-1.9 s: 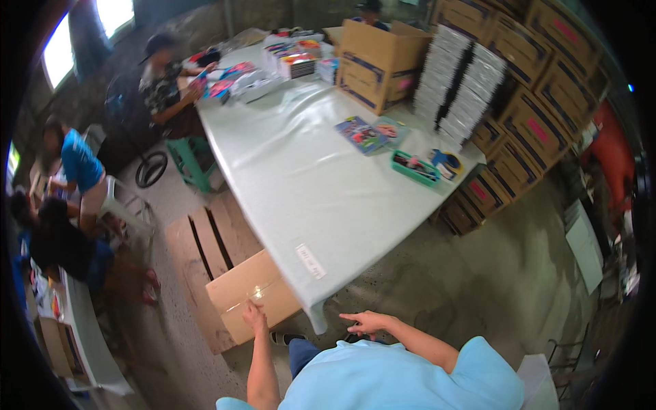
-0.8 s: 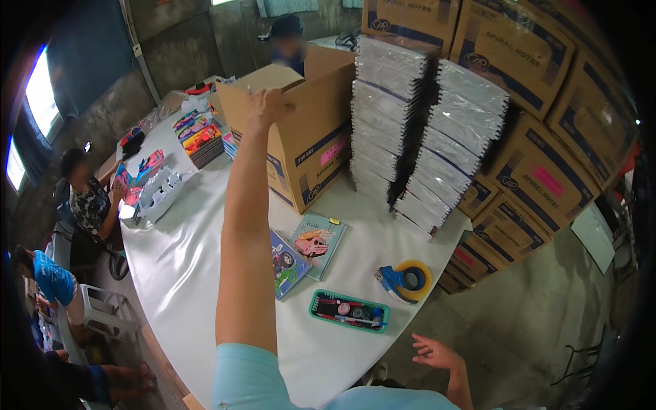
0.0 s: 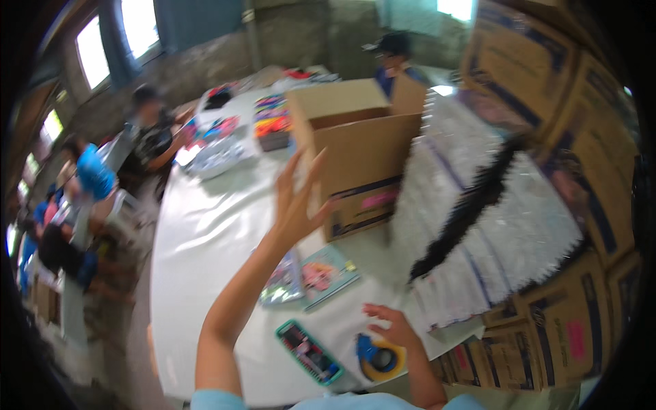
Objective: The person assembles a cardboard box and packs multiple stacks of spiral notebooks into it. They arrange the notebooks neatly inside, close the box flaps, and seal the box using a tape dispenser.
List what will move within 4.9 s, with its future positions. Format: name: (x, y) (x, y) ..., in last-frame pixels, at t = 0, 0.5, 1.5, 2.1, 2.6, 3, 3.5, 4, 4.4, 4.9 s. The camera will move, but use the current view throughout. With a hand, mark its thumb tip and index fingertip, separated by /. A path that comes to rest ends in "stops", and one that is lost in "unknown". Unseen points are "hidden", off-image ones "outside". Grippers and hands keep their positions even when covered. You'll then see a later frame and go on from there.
cardboard box labeled Glam Girl: hidden hidden hidden hidden (564, 6) (553, 25) outside (80, 318) (182, 339) (147, 362)
left hand: (331, 205)/(318, 158) (261, 297)/(208, 278) (564, 22)/outside (578, 37)/(572, 20) outside outside unknown
right hand: (367, 331)/(364, 308) (544, 254)/(578, 175) unknown

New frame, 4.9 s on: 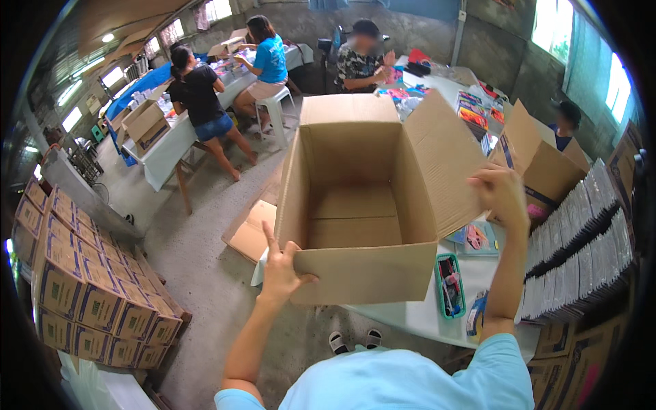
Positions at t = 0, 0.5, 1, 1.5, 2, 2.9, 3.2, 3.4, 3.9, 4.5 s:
cardboard box labeled Glam Girl: (354, 205) (363, 218) (399, 210) stops
wrapped purple spiral notebook pack: hidden hidden (618, 260) (618, 260) (617, 265) (576, 301) (531, 226) (456, 191) (347, 196) (281, 181)
wrapped purple spiral notebook pack: (620, 241) (620, 241) (620, 241) (620, 241) (627, 253) (584, 246) (408, 209) (239, 194) (216, 232) (320, 162)
left hand: (318, 282)/(299, 254) (304, 290)/(287, 282) (329, 248)/(323, 209) (612, 218)/(597, 226) (628, 250)/(613, 228) (571, 275)/(587, 203) (366, 235)/(385, 205) (234, 236)/(265, 217) (197, 251)/(213, 233) (282, 203)/(271, 167)
right hand: (465, 192)/(465, 195) (410, 305)/(422, 282) (457, 297)/(490, 261) unknown

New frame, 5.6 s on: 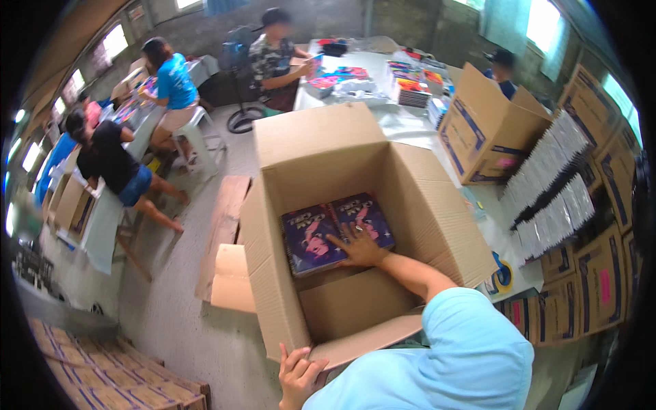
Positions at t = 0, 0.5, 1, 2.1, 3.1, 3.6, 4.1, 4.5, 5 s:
cardboard box labeled Glam Girl: (348, 236) (348, 246) (348, 252) (348, 252) (348, 252) (348, 252) (348, 252) (346, 251) (350, 245)
wrapped purple and teal notebook pack: hidden hidden (592, 155) (586, 146) (493, 186) (360, 270) (319, 308) stops
wrapped purple spiral notebook pack: (572, 128) (572, 128) (572, 128) (577, 110) outside outside (225, 327) (370, 244) (375, 296)
left hand: (329, 364)/(323, 365) (326, 367)/(327, 347) (564, 162)/(554, 144) (607, 122)/(590, 93) outside/(253, 390) outside/(195, 406) (211, 382)/(195, 346) (327, 365)/(308, 344) (345, 364)/(327, 363)
right hand: (337, 269)/(328, 238) (334, 235)/(319, 203) (590, 183)/(587, 175) (583, 165)/(577, 151) (487, 207)/(533, 161) (376, 253)/(369, 263) (321, 299)/(299, 258) (382, 244)/(390, 171) (362, 285)/(348, 271)

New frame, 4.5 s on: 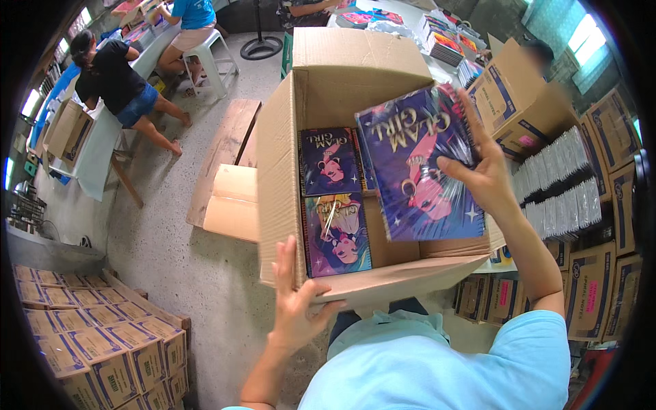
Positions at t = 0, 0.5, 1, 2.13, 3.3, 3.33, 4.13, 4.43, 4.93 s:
cardboard box labeled Glam Girl: (369, 179) (373, 174) (370, 170) (375, 178) (375, 165) (378, 171) (456, 144) stops
wrapped purple spiral notebook pack: (422, 164) (401, 232) (398, 225) (404, 181) (397, 228) stops
wrapped purple spiral notebook pack: hidden hidden hidden hidden hidden hidden (585, 205) (581, 206) (587, 240)
wrapped purple spiral notebook pack: (592, 202) (592, 202) (592, 202) (592, 202) (592, 202) (592, 202) (592, 202) (592, 201) (583, 223)
left hand: (342, 305)/(326, 278) (360, 306)/(342, 303) (358, 309)/(340, 303) (355, 306)/(336, 300) (354, 302)/(339, 300) (351, 303)/(336, 301) (572, 206)/(563, 192) (584, 182)/(573, 176) (601, 259)/(618, 211)
right hand: (436, 166)/(457, 93) (387, 218)/(375, 198) (383, 205)/(392, 178) (427, 160)/(428, 104) (344, 249)/(327, 220) (340, 248)/(323, 217) (602, 227)/(592, 244) (597, 217)/(589, 217) (581, 249)/(581, 228)

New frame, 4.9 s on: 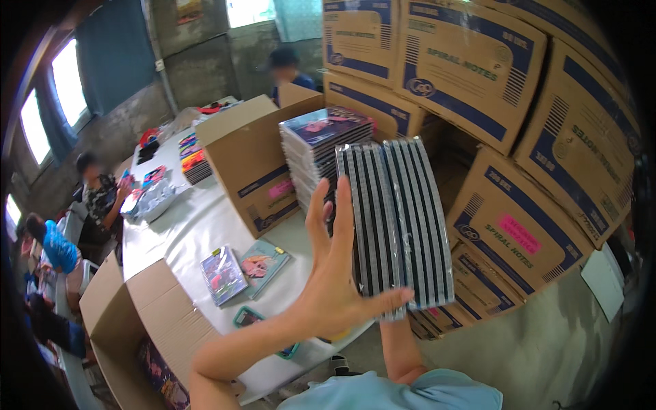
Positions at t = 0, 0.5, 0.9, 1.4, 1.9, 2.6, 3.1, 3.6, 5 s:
cardboard box labeled Glam Girl: (144, 333) (144, 333) (144, 333) (144, 333) (158, 365) (164, 359) (175, 361) (160, 360) (160, 360)
wrapped purple spiral notebook pack: (418, 222) (231, 264) (121, 345) (143, 362) stops
wrapped purple spiral notebook pack: (371, 228) (158, 396) hidden hidden (121, 355) (159, 343) stops
wrapped purple spiral notebook pack: hidden hidden hidden hidden hidden hidden hidden (262, 179) (271, 250)
wrapped purple spiral notebook pack: (326, 127) (326, 127) (326, 127) (326, 127) (326, 127) (326, 127) (326, 127) (326, 127) (218, 267)
left hand: (406, 293)/(348, 182) outside/(147, 382) unknown
right hand: (408, 254)/(381, 232) (276, 309)/(227, 263) (122, 352)/(106, 311) (145, 374)/(135, 349) (115, 350)/(95, 313) (179, 383)/(152, 352) (172, 376)/(150, 358) (248, 220)/(261, 189) (268, 258)/(249, 256)

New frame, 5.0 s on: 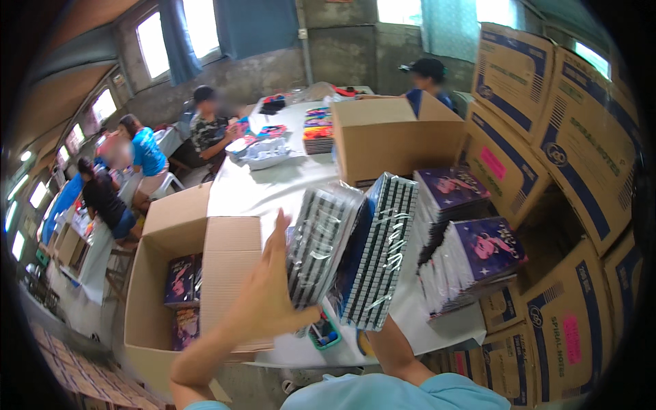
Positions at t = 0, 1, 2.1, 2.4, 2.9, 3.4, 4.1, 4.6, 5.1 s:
wrapped purple spiral notebook pack: (379, 251) (187, 326) (148, 326) (177, 328) stops
wrapped purple spiral notebook pack: (323, 244) (111, 355) (194, 330) stops
wrapped purple spiral notebook pack: hidden hidden hidden hidden (465, 263) (465, 263) (484, 306) (365, 297) (173, 271)
wrapped purple spiral notebook pack: (488, 247) (488, 247) (488, 247) (488, 247) (488, 247) (488, 247) (456, 289) (264, 312) (114, 345)
left hand: (327, 306)/(277, 212) (100, 377)/(101, 361) (157, 358)/(152, 350) (159, 357)/(154, 351) (131, 357)/(112, 314) (422, 282)/(406, 262) (457, 325)/(443, 237) (267, 372)/(210, 295) (103, 368)/(107, 359)
right hand: (371, 256)/(353, 247) (204, 344)/(196, 319) (177, 315)/(173, 300) (192, 331)/(182, 308) (133, 242)/(150, 220) (493, 272)/(509, 283) (471, 311)/(467, 289) (340, 320)/(327, 301) (163, 274)/(181, 240)

